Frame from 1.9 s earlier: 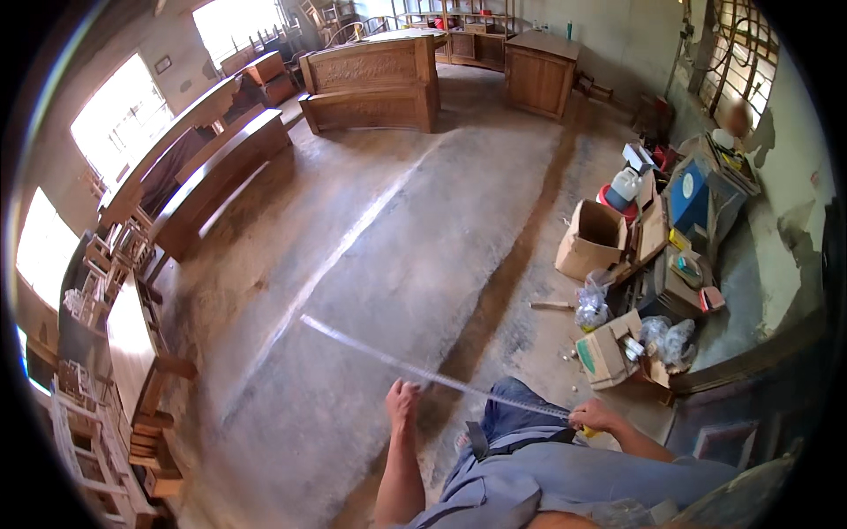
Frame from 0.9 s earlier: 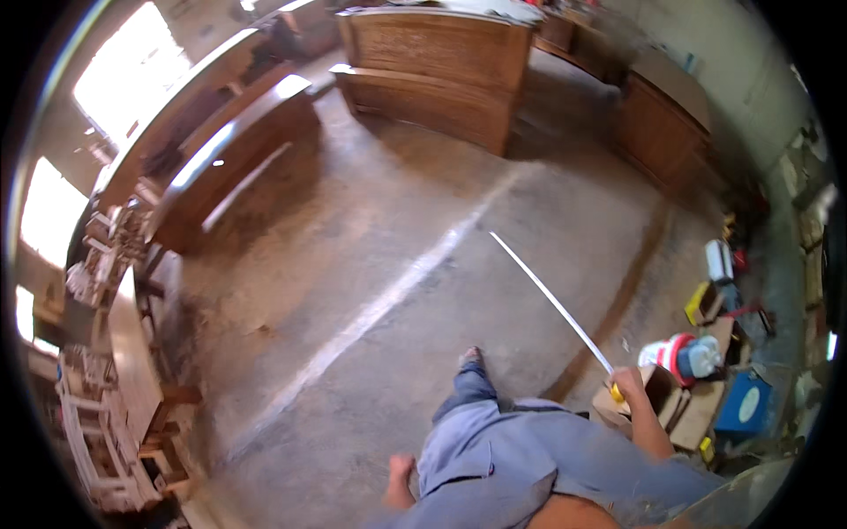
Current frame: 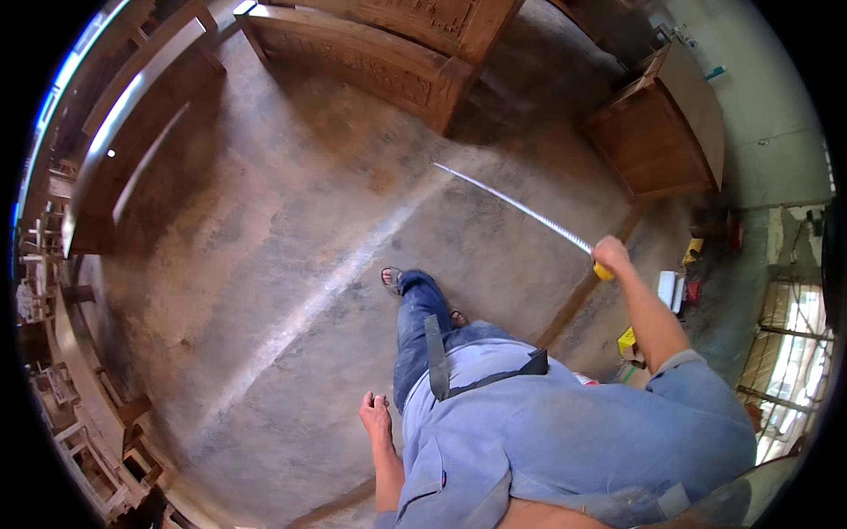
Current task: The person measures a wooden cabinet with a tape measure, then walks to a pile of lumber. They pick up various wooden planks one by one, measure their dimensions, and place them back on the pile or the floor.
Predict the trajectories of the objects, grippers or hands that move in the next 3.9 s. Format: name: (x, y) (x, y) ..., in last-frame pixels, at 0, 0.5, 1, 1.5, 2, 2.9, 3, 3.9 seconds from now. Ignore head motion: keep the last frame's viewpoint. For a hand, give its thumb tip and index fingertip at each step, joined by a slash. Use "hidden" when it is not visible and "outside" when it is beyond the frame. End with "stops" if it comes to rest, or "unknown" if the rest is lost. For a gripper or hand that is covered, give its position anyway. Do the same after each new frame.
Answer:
yellow tape measure: (603, 268) (567, 96) (536, 29) (518, 30) (495, 27) (499, 26) (499, 26) (504, 20)
left hand: (377, 394)/(370, 389) (401, 296)/(395, 297) (448, 288)/(438, 287) (449, 289)/(439, 289) unknown
right hand: (595, 254)/(599, 252) (551, 85)/(558, 85) (518, 32)/(523, 28) (503, 33)/(507, 29) (478, 28)/(483, 25) (483, 29)/(490, 25) (481, 29)/(490, 25) (489, 24)/(496, 21)

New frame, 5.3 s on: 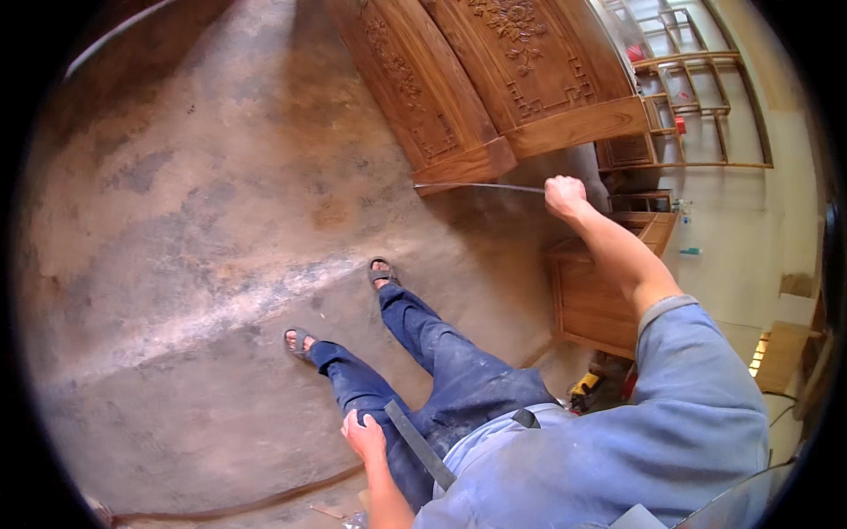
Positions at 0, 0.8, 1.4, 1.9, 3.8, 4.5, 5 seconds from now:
yellow tape measure: (556, 198) (519, 155) (515, 241) (485, 305) outside outside outside
left hand: (365, 419)/(355, 413) (422, 466)/(409, 464) (408, 456)/(393, 454) (404, 449)/(388, 446) outside outside outside
right hand: (554, 194)/(554, 193) (516, 147)/(515, 147) (513, 238)/(511, 238) (489, 305)/(489, 301) outside outside outside

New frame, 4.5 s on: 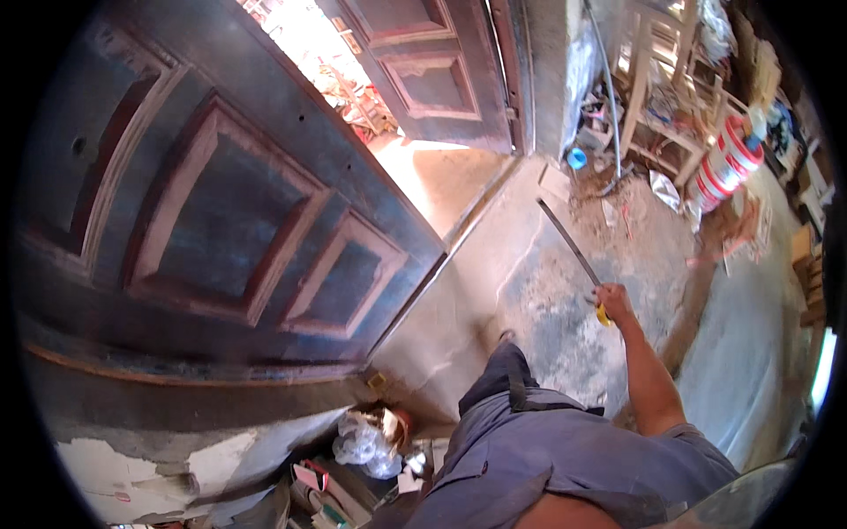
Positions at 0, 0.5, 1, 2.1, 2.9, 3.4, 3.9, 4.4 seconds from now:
yellow tape measure: (603, 313) (584, 208) (559, 135) hidden (280, 143) (245, 154) (221, 163) hidden
left hand: (446, 447)/(438, 443) (436, 214)/(429, 214) (436, 116)/(434, 121) (316, 185)/(323, 191) (285, 238)/(288, 243) (215, 230)/(217, 234) (237, 221)/(241, 227) (183, 227)/(184, 229)
right hand: (601, 297)/(601, 301) (639, 296)/(642, 296) (548, 129)/(550, 133) (407, 108)/(411, 108) (274, 148)/(277, 149) (282, 154)/(285, 154) (218, 165)/(220, 166) (226, 173)/(228, 172)

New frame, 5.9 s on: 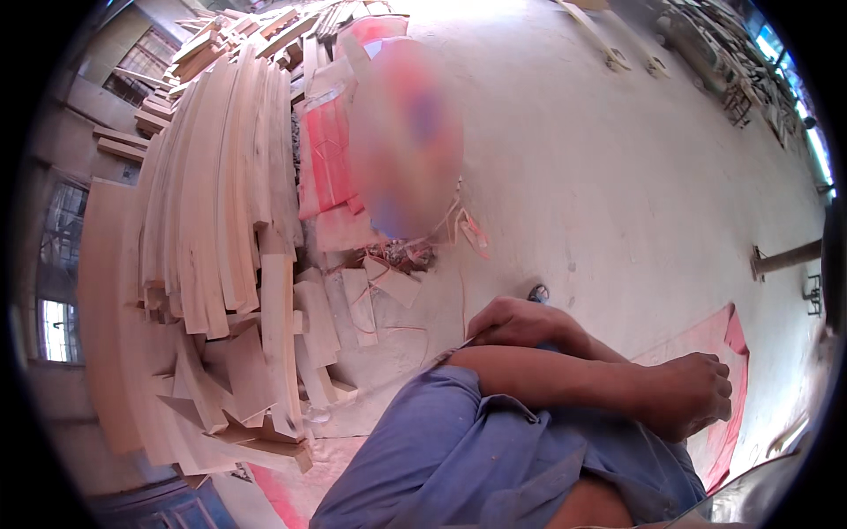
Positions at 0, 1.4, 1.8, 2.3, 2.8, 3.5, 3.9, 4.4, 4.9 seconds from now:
yellow tape measure: (474, 341) (515, 6) outside outside outside outside outside outside outside
left hand: (706, 423)/(707, 420) outside outside outside outside outside outside outside outside
right hand: (479, 343)/(478, 346) (518, 5)/(519, 8) outside outside outside outside outside outside outside

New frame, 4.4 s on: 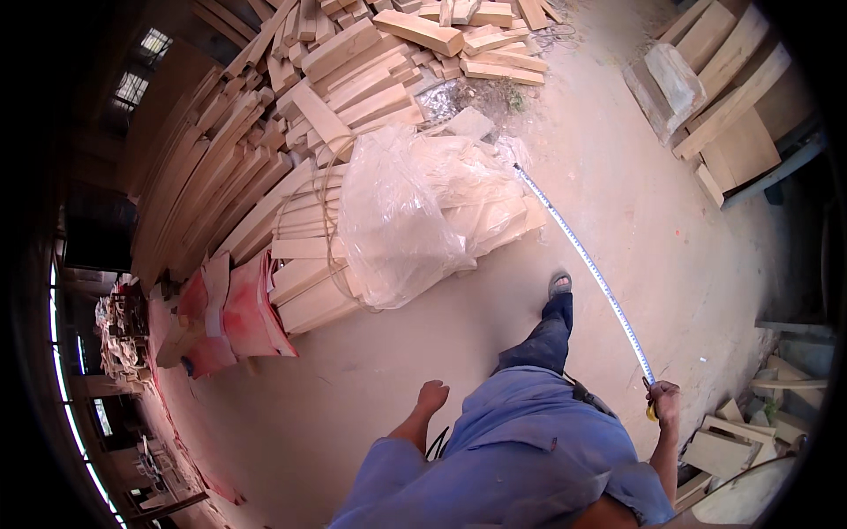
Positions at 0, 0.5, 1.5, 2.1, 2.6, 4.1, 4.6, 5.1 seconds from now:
yellow tape measure: (652, 409) (701, 281) (628, 69) (569, 49) (534, 43) (516, 48) (523, 41) (515, 45)
long thick pale wooden block: (322, 119) (322, 119) (322, 119) (322, 119) (322, 119) (332, 99) (341, 100) (346, 98)
left hand: (444, 391)/(439, 386) (527, 226)/(518, 228) (533, 96)/(524, 103) (495, 39)/(486, 45) (449, 62)/(440, 72) (389, 118)/(361, 132) (384, 116)/(390, 131) (355, 123)/(362, 126)
right hand: (653, 387)/(646, 393) (698, 272)/(695, 277) (613, 66)/(615, 69) (556, 49)/(558, 52) (524, 46)/(524, 46) (511, 51)/(513, 52) (516, 42)/(518, 45) (509, 49)/(511, 51)

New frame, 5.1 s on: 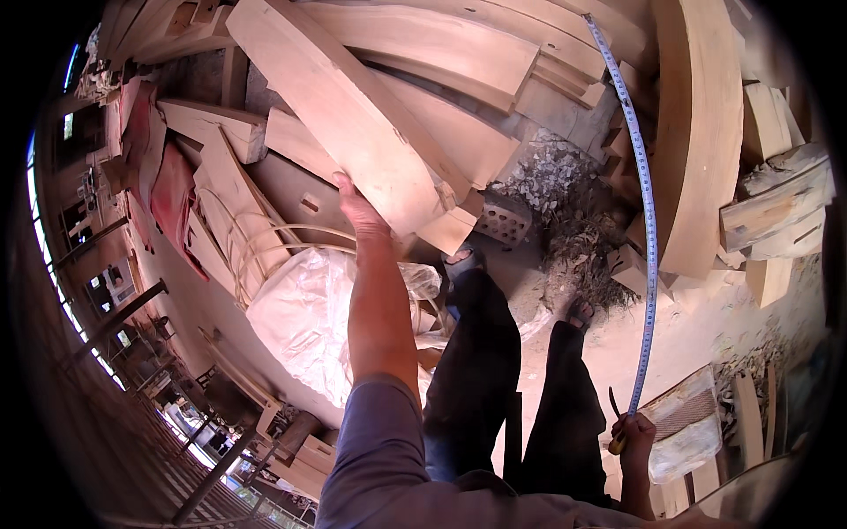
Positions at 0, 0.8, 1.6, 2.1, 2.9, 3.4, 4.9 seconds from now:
yellow tape measure: (618, 443) (608, 403) (595, 408) (605, 428) (586, 265) (575, 267) (595, 457)
long thick pale wooden block: (347, 112) outside stops
short pale wooden block: (439, 130) (439, 130) (439, 130) (439, 130) (439, 130) (439, 130) (480, 277)
left hand: (338, 175)/(363, 159) (479, 122)/(466, 123) (527, 291)/(548, 287) (513, 280)/(519, 272) (550, 293)/(537, 269) (544, 276)/(521, 256) (476, 361)/(466, 311)
right hand: (627, 415)/(620, 421) (624, 373)/(615, 377) (595, 384)/(587, 388) (610, 392)/(603, 394) (581, 240)/(581, 244) (566, 243)/(562, 249) (594, 441)/(589, 444)

